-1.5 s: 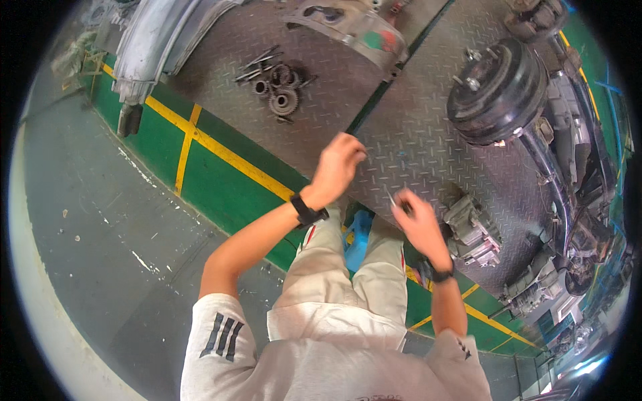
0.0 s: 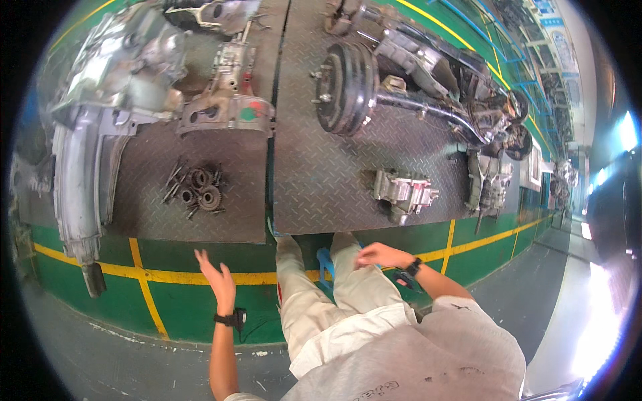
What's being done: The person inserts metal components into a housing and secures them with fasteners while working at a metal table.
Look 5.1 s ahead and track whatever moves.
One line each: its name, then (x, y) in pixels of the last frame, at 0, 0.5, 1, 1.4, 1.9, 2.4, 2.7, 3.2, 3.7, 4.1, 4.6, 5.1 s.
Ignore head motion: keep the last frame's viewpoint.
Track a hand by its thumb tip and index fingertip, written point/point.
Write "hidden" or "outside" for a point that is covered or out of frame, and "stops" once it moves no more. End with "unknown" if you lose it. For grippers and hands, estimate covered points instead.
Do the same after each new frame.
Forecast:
gray metal housing with red paint: (403, 192) (403, 192) (403, 192) (403, 192) (403, 192) (403, 192) (403, 192) (403, 192) (421, 166) (422, 168) (426, 186) (428, 192)
short chrome socket: (465, 152) (465, 152) (465, 152) (465, 152) (465, 152) (465, 152) (465, 152) (464, 154) (466, 204) (468, 186) (455, 201) (450, 205)
left hand: (222, 265)/(203, 251) (309, 340)/(306, 336) (344, 341)/(338, 340) (321, 315)/(316, 313) (273, 305)/(271, 300) (286, 318)/(272, 309) (323, 286)/(314, 273) (345, 181)/(342, 166) (434, 150)/(428, 137) (438, 155)/(436, 145) (441, 177)/(440, 165) (445, 182)/(441, 168)
right hand: (360, 263)/(357, 266) (424, 300)/(420, 298) (436, 286)/(434, 288) (400, 264)/(401, 261) (436, 247)/(436, 247) (502, 219)/(504, 213) (481, 164)/(480, 155) (465, 150)/(464, 146) (471, 195)/(462, 193) (461, 183)/(459, 178) (451, 200)/(452, 193) (451, 199)/(447, 200)

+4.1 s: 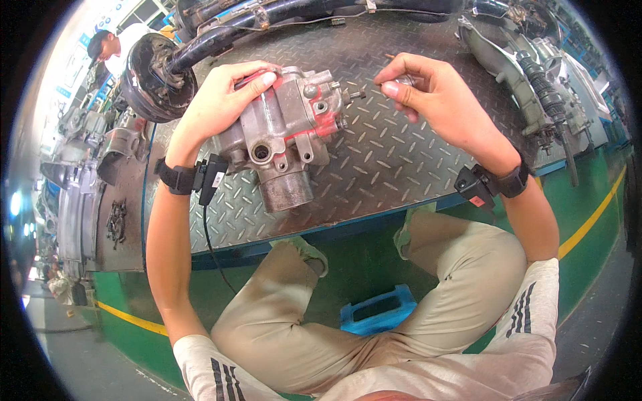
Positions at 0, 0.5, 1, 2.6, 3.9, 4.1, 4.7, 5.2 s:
gray metal housing with red paint: (278, 125) (296, 155) (294, 163) (297, 161) (294, 161) stops
short chrome socket: (401, 82) (380, 142) (373, 162) (389, 150) (299, 38) (299, 38) (299, 38) (268, 106)
left hand: (271, 80)/(278, 72) (282, 108)/(289, 92) (290, 109)/(294, 95) (276, 117)/(289, 94) (272, 141)/(283, 110) (265, 100)/(282, 89) (215, 164)/(220, 128) (159, 221)/(162, 198)
right hand: (383, 92)/(383, 91) (385, 150)/(379, 131) (384, 148)/(393, 161) (397, 148)/(396, 133) (377, 53)/(366, 43) (419, 71)/(418, 56) (307, 72)/(303, 77) (276, 119)/(264, 121)

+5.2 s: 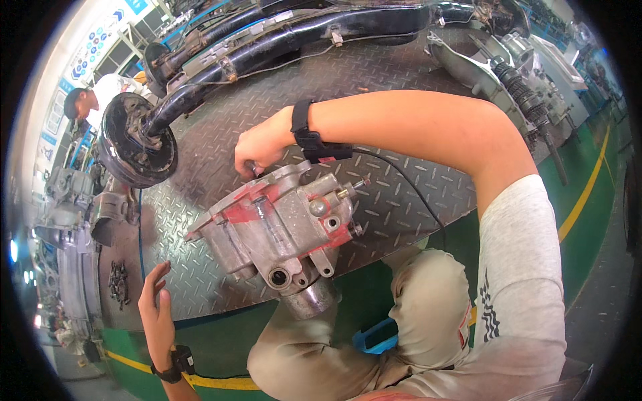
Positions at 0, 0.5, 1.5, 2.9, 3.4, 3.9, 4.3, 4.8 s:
gray metal housing with red paint: (281, 229) (281, 229) (281, 229) (271, 221) (264, 228) (272, 224) (277, 221) (280, 223)
short chrome socket: (251, 166) (314, 141) (393, 235) (415, 204) (419, 183) (378, 170) stops
stepped chrome socket: hidden hidden hidden (391, 208) (391, 208) (401, 168) (402, 166) (374, 213)
left hand: (165, 289)/(163, 265) (149, 284)/(154, 264) unknown
right hand: (262, 171)/(250, 174) (314, 152)/(306, 146) (392, 231)/(387, 206) (412, 212)/(403, 193) (419, 194)/(415, 174) (409, 177)/(409, 170) (405, 173)/(403, 160) (380, 213)/(375, 196)

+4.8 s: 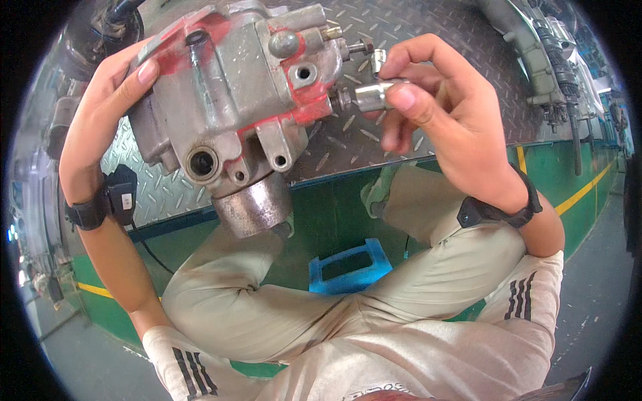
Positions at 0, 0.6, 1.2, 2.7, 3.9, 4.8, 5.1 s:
gray metal housing with red paint: (236, 100) (242, 97) (172, 105) (172, 105) (233, 119) stops
stepped chrome socket: (375, 95) (384, 90) (369, 86) (349, 102) (372, 95) stops
left hand: (157, 72)/(181, 46) (186, 54)/(192, 61) (344, 131)/(331, 42) (306, 87)/(332, 40) (167, 69)/(173, 47) (167, 67)/(173, 50) (171, 66)/(176, 50)
right hand: (390, 86)/(382, 71) (378, 110)/(389, 77) (388, 99)/(387, 17) (380, 127)/(387, 96) (365, 105)/(359, 84) (337, 119)/(353, 94) (337, 99)/(360, 85)

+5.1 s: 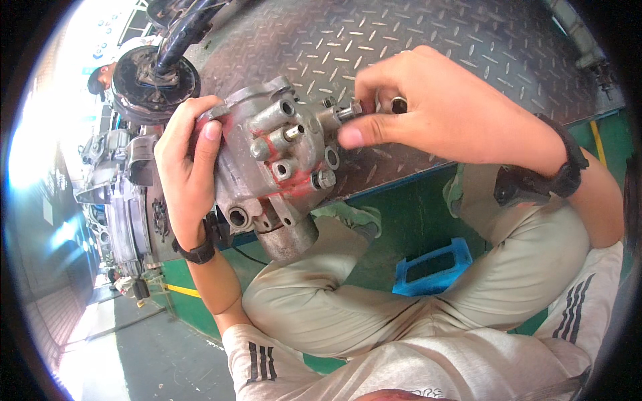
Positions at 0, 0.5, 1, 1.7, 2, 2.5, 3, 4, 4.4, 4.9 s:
gray metal housing with red paint: (269, 160) (266, 161) (250, 152) (249, 148) (243, 150) stops
stepped chrome socket: (398, 104) (405, 114) hidden hidden hidden hidden hidden (354, 136) (342, 140) hidden
left hand: (214, 122)/(215, 106) (217, 126)/(216, 105) (207, 118)/(216, 88) (262, 203)/(185, 125) (236, 199)/(186, 119) (233, 191)/(188, 110) (232, 191)/(188, 110) (240, 185)/(192, 110) (239, 189)/(191, 110) unknown
right hand: (353, 121)/(377, 99) (350, 127)/(371, 101) (337, 140)/(366, 133) (340, 147)/(365, 131) (322, 160)/(354, 144) (299, 154)/(330, 148) (285, 156)/(339, 172) (298, 164)/(334, 162) (298, 167)/(328, 157) (301, 161)/(325, 158)

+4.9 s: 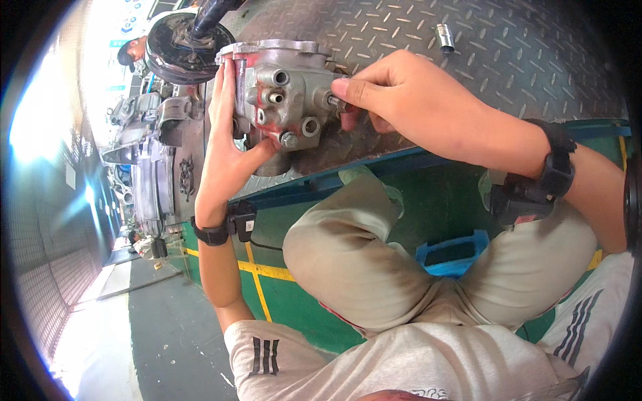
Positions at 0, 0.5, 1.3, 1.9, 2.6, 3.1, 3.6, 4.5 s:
gray metal housing with red paint: (277, 99) (279, 99) (285, 87) (283, 106) (278, 101) (280, 98) (277, 98) (273, 101)
stepped chrome socket: hidden hidden hidden (382, 81) (380, 80) (378, 78) (382, 85) (375, 51)
right hand: (334, 110)/(358, 115) (339, 103)/(370, 114) (397, 55)/(411, 75) (397, 84)/(398, 81) (371, 94)/(407, 97) (350, 76)/(385, 114) (375, 73)/(377, 92) (354, 69)/(379, 77)

